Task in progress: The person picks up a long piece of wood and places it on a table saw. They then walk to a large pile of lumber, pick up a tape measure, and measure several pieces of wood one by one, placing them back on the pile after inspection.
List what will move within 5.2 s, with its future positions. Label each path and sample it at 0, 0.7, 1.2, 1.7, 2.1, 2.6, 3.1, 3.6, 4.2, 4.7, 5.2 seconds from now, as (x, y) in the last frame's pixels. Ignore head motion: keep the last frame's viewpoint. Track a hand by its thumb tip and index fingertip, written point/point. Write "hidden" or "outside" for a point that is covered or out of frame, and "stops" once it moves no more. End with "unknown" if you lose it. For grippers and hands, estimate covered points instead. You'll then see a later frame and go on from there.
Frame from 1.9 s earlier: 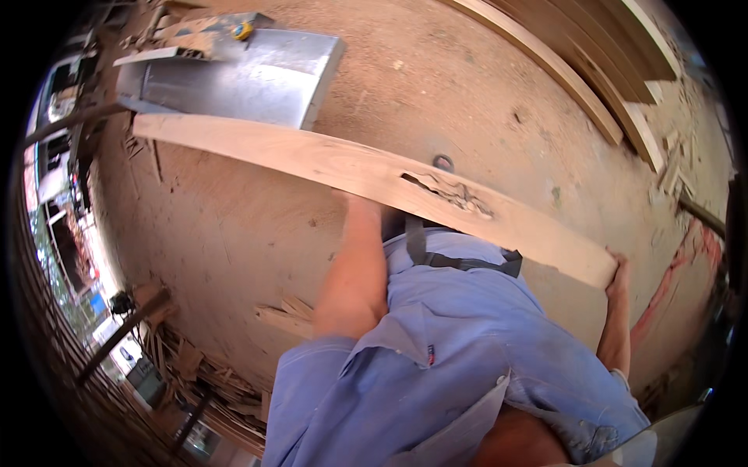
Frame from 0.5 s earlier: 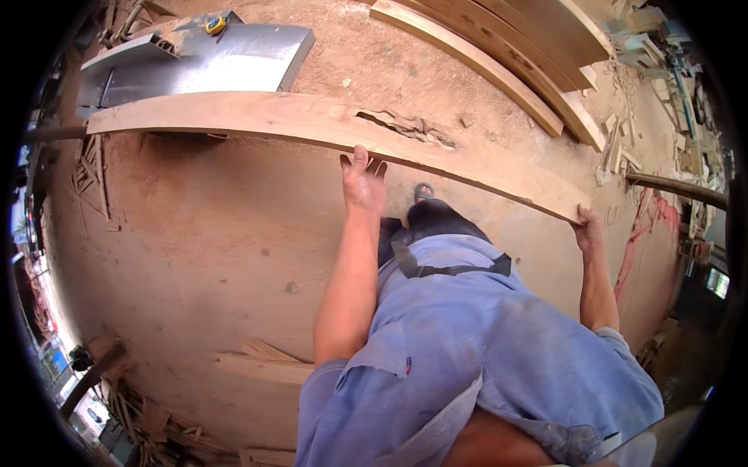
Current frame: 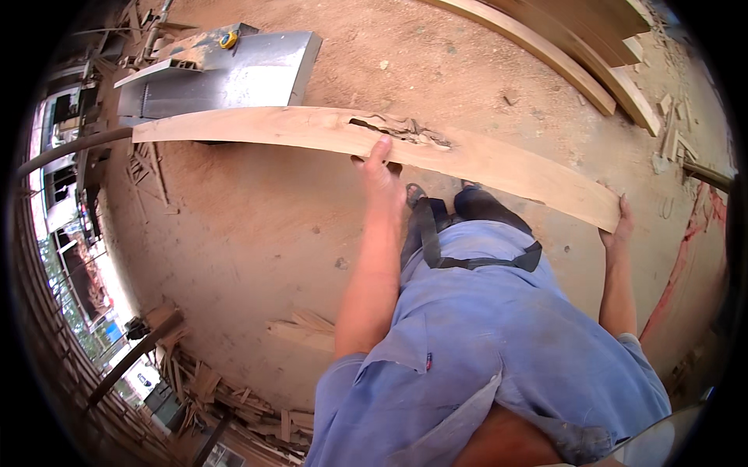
long wooden plank with a knot hole: (374, 137) (385, 150) (380, 148) (369, 150) (364, 123) (367, 100) (376, 95) (385, 108) (379, 99) (401, 110) (401, 100)
left hand: (387, 141)/(369, 129) (385, 148)/(376, 142) (383, 146)/(372, 140) (384, 149)/(357, 151) (394, 137)/(354, 157) (400, 195)/(384, 193) (388, 215)/(374, 212) (385, 223)/(370, 220) (397, 156)/(388, 154) (416, 129)/(406, 129) (425, 128)/(408, 137)
right hand: (623, 195)/(608, 187) (614, 220)/(598, 209) (612, 219)/(596, 209) (614, 212)/(595, 201) (611, 204)/(592, 202) (609, 194)/(589, 191) (612, 188)/(594, 184) (617, 179)/(603, 177) (616, 183)/(599, 180) (604, 187)/(587, 192) (610, 181)/(595, 182)

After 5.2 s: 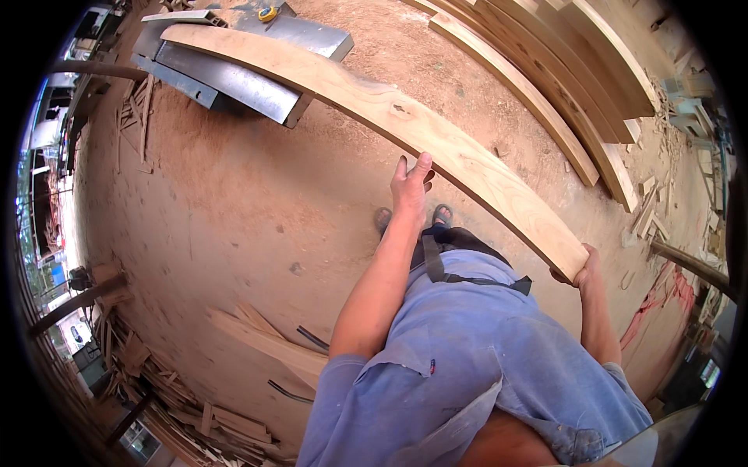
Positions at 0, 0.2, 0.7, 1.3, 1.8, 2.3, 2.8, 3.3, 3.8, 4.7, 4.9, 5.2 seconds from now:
long wooden plank with a knot hole: (409, 125) (406, 116) (393, 114) (392, 102) (439, 110) (417, 96) (402, 102) (386, 93) (374, 101) (338, 109) (322, 108) (290, 103)
left hand: (427, 156)/(405, 161) (430, 156)/(409, 159) (404, 184)/(397, 184) (359, 262)/(349, 255) (349, 265)/(338, 257) (356, 256)/(341, 254) (364, 271)/(351, 265) (365, 262)/(351, 258) (371, 271)/(355, 265) (356, 297)/(349, 299) (336, 274)/(326, 273) (285, 127)/(262, 128)
right hand: (580, 244)/(565, 243) (579, 244)/(567, 242) (578, 241)/(567, 238) (601, 206)/(585, 206) (605, 189)/(596, 196) (606, 190)/(593, 195) (605, 190)/(596, 188) (608, 189)/(599, 175) (603, 164)/(595, 157) (514, 197)/(493, 178) (499, 219)/(484, 197) (486, 238)/(485, 199)

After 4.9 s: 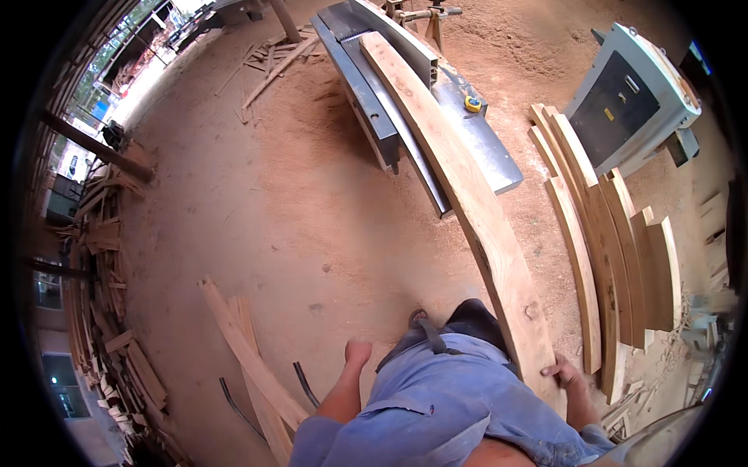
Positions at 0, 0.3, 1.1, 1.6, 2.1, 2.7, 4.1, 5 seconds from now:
long wooden plank with a knot hole: (493, 233) (467, 206) (448, 131) (386, 86) (386, 86) (386, 86) hidden hidden
yellow tape measure: (472, 104) (472, 104) (472, 104) (475, 107) (479, 110) (414, 117) hidden hidden
left hand: (372, 344)/(362, 337) (450, 220)/(426, 202) (375, 131)/(358, 136) (357, 113)/(360, 121) (359, 112)/(362, 118) (353, 149)/(352, 153) outside unknown
right hand: (544, 375)/(537, 355) (532, 385)/(539, 357) (568, 259)/(574, 233) (474, 116)/(483, 108) (482, 119)/(486, 111) (418, 131)/(430, 117) outside outside

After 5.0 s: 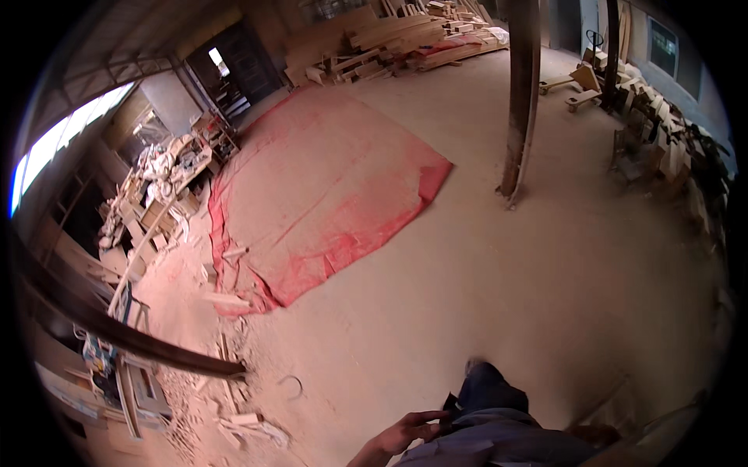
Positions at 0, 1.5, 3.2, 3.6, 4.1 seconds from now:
left hand: (437, 426)/(448, 413) (319, 119)/(318, 123) (286, 104)/(285, 108) (275, 97)/(272, 99) (276, 90)/(275, 93)
right hand: (544, 412)/(541, 411) (392, 123)/(393, 127) (328, 85)/(330, 86) (312, 84)/(313, 85) (295, 70)/(296, 71)

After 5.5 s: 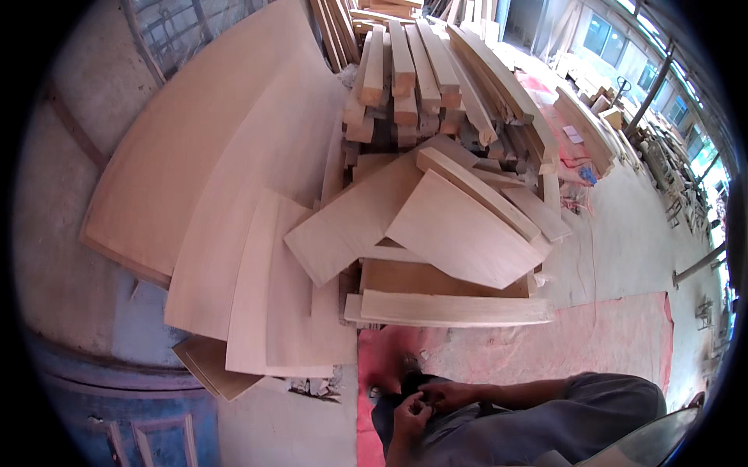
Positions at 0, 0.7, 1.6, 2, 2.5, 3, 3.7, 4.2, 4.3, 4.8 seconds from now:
yellow tape measure: (428, 399) (444, 403) (460, 401) (442, 393) (427, 381) (422, 378) (428, 380) (434, 382) (435, 382) (440, 388)
left hand: (428, 406)/(421, 394) (299, 394)/(300, 390) (344, 412)/(346, 410) (372, 408)/(370, 406) (381, 370)/(377, 367) (374, 369)/(369, 366) (374, 368)/(369, 365) (374, 364)/(375, 360) (372, 362)/(375, 359) (384, 363)/(387, 363)
right hand: (434, 407)/(417, 390) (450, 402)/(452, 402) (454, 403)/(458, 406) (436, 397)/(443, 398) (425, 383)/(427, 382) (422, 380)/(423, 380) (426, 382)/(427, 380) (433, 384)/(433, 383) (433, 384)/(434, 383) (437, 392)/(437, 390)

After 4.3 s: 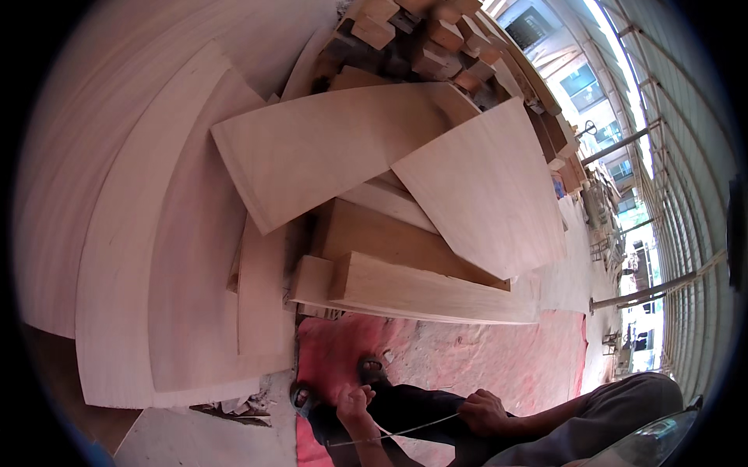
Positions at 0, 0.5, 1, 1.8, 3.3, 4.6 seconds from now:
yellow tape measure: (464, 412) (475, 420) (473, 435) (493, 455) (463, 437) (562, 186)
rectangular plywood sheet: (325, 149) (325, 149) (325, 149) (325, 149) (325, 149) (368, 124)
wide plywood offcut with an angled edge: (485, 187) (485, 187) (485, 187) (485, 187) (485, 187) (526, 177)
left hand: (359, 391)/(356, 382) (373, 388)/(376, 387) (386, 453)/(383, 446) (316, 452)/(295, 449) (248, 234)/(244, 241) (243, 221)/(243, 226)
right hand: (462, 416)/(463, 413) (471, 425)/(472, 423) (474, 435)/(474, 436) (487, 454)/(485, 454) (463, 436)/(463, 436) (564, 190)/(555, 172)

